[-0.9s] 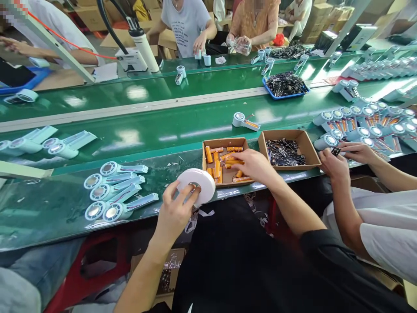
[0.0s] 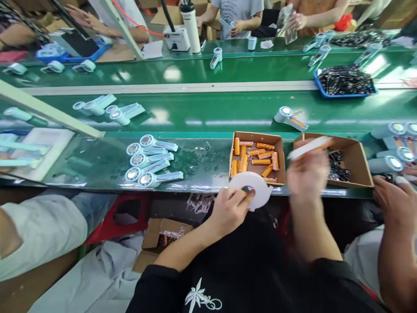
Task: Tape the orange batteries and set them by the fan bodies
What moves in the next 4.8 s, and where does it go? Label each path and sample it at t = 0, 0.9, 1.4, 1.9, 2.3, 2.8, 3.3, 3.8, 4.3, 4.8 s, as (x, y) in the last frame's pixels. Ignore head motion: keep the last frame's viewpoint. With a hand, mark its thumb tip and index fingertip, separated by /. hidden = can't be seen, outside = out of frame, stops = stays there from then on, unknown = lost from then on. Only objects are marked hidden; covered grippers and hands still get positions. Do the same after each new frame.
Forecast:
white tape roll: (250, 189) (249, 176) (249, 176) (249, 176) (249, 176) (249, 176) (249, 176) (251, 176) (199, 158) (219, 172)
orange battery: (316, 145) (303, 131) (274, 109) (255, 95) (240, 118) (246, 115) (256, 110) (273, 103) stops
light blue fan body: (157, 178) (211, 154) (206, 146) (230, 117) (235, 116) (236, 118) (248, 110) (265, 104) stops
left hand: (248, 201)/(253, 187) (215, 150)/(215, 152) (205, 151)/(206, 152) (229, 119)/(232, 120) (236, 113)/(236, 115) (238, 111)/(238, 114) (243, 104)/(243, 106) (240, 191)/(253, 179) (199, 173)/(202, 165) (209, 183)/(220, 177)
right hand: (301, 149)/(308, 145) (296, 150)/(316, 135) unknown

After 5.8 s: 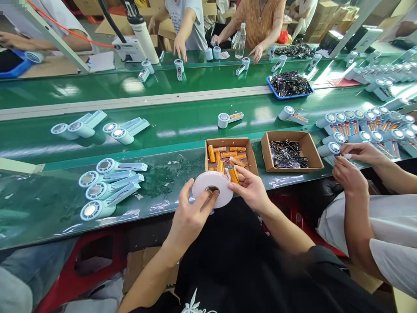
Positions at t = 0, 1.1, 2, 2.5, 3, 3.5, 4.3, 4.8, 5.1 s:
white tape roll: (212, 190) (222, 168) (222, 168) (222, 168) (222, 168) (224, 162) (200, 175) (205, 182) (209, 177)
orange battery: (233, 177) (297, 157) (211, 114) (212, 123) (214, 122) (217, 122) (232, 121) stops
orange battery: hidden hidden hidden hidden hidden hidden (230, 168) (230, 175) (238, 162)
light blue fan body: (117, 166) (123, 168) (202, 127) (205, 126) (208, 126) (210, 121) (239, 119) stops
left hand: (205, 201)/(217, 193) (126, 166)/(129, 168) (200, 127)/(201, 128) (202, 120)/(205, 121) (206, 118)/(209, 119) (220, 180)/(222, 171) (195, 191)/(204, 181) (196, 195)/(211, 185) (205, 190)/(217, 180)
right hand: (227, 185)/(225, 164) (292, 158)/(311, 154) (210, 119)/(208, 111) (212, 129)/(210, 122) (211, 130)/(211, 128) (214, 122)/(214, 119) (235, 159)/(229, 153) (227, 179)/(229, 175) (229, 173)/(227, 156)

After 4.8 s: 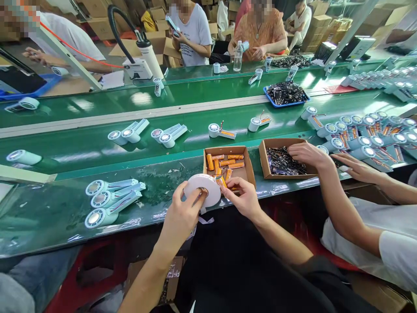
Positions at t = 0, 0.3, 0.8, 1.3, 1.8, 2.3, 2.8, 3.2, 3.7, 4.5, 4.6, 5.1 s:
white tape roll: (203, 190) (206, 185) (224, 171) (224, 171) (224, 171) (224, 171) (211, 162) (168, 180) (197, 184) (205, 182) (205, 184) (220, 169)
orange battery: (223, 183) (229, 172) (265, 145) (202, 124) (210, 128) (220, 133) stops
orange battery: hidden hidden hidden hidden hidden hidden hidden hidden (242, 150) (228, 174) (233, 171) (269, 131)
light blue fan body: (173, 136) (173, 136) (173, 136) (187, 137) (189, 138) (213, 133) stops
light blue fan body: (164, 132) (164, 132) (164, 132) (164, 132) (164, 132) (164, 132) (164, 132) (164, 132) (164, 132) (164, 132) (164, 132) (205, 122)
left hand: (194, 203)/(209, 193) (202, 199)/(213, 188) (208, 161)/(209, 157) (188, 142)/(189, 144) (191, 133)/(193, 136) (214, 167)/(217, 159) (212, 178)/(218, 165) (181, 191)/(176, 184) (192, 197)/(201, 189) (200, 194)/(212, 185) (209, 197)/(216, 186) (206, 131)/(208, 133)
right hand: (223, 187)/(225, 183) (224, 181)/(223, 165) (265, 143)/(278, 136) (202, 129)/(198, 120) (193, 143)/(194, 142) (220, 145)/(215, 145) (237, 174)/(234, 164) (224, 184)/(223, 184) (246, 147)/(238, 145) (222, 182)/(220, 171) (229, 172)/(227, 162) (267, 136)/(278, 119)

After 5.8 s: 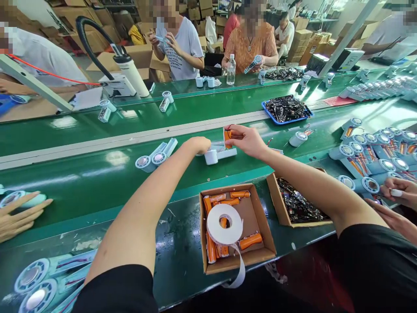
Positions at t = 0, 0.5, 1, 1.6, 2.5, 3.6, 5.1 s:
white tape roll: (225, 224) (225, 224) (225, 224) (220, 215) (204, 273) (225, 252) (225, 243)
orange battery: (227, 138) (221, 142) (236, 144) (258, 149) stops
orange battery: hidden hidden hidden hidden (232, 220) (389, 209) (221, 158)
light blue fan body: (214, 145) (214, 150) (216, 147) (248, 148) stops
light blue fan body: (164, 154) (164, 154) (164, 154) (164, 154) (164, 154) (164, 154) (215, 159)
left hand: (205, 155)/(205, 153) (210, 147)/(210, 148) (214, 142)/(214, 143) (218, 244)/(225, 228) (208, 301)/(212, 297) (236, 286)/(235, 265) (213, 154)/(214, 152)
right hand: (225, 143)/(223, 129) (220, 144)/(217, 138) (219, 154)/(214, 152) (270, 211)/(257, 201) (238, 237)/(231, 223) (353, 214)/(347, 187) (224, 158)/(219, 156)

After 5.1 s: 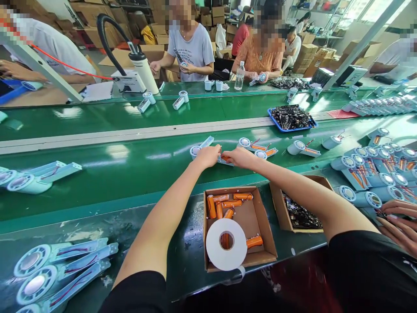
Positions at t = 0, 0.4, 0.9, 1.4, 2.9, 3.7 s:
white tape roll: (226, 243) (226, 243) (226, 240) (180, 247) (210, 268) (224, 276)
orange battery: (226, 159) (242, 162) (270, 167) stops
orange battery: hidden hidden hidden hidden outside (311, 265)
light blue fan body: (220, 159) (221, 158) (271, 154) stops
left hand: (218, 154)/(219, 152) (220, 152)/(221, 151) (233, 235)/(235, 223) (191, 310)/(183, 278) (203, 307)/(224, 288) (244, 302)/(240, 284)
right hand: (229, 159)/(224, 157) (224, 163)/(222, 159) (259, 179)/(252, 176) outside (247, 295)/(239, 271) (294, 252)/(284, 224)

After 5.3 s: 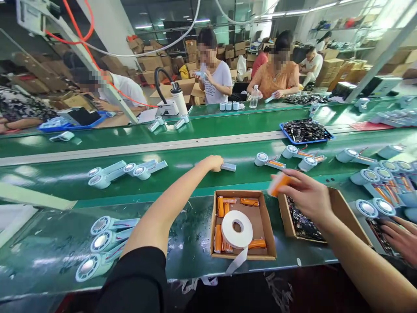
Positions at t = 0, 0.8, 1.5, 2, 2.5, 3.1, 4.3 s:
white tape roll: (237, 229) (237, 229) (233, 217) (195, 239) (161, 260) (196, 264) (208, 297)
orange battery: (280, 183) (228, 166) (235, 172) (239, 215) stops
orange battery: hidden hidden hidden hidden hidden (243, 231) (264, 246)
light blue fan body: (222, 165) (226, 164) (228, 170) (230, 213) stops
left hand: (226, 168)/(223, 165) (229, 160)/(227, 160) (233, 245)/(237, 232) (200, 263)/(197, 252) unknown
right hand: (266, 184)/(266, 168) (227, 172)/(227, 167) (234, 168)/(231, 166) (230, 279)/(229, 258) outside (242, 250)/(249, 241) (259, 255)/(261, 236)

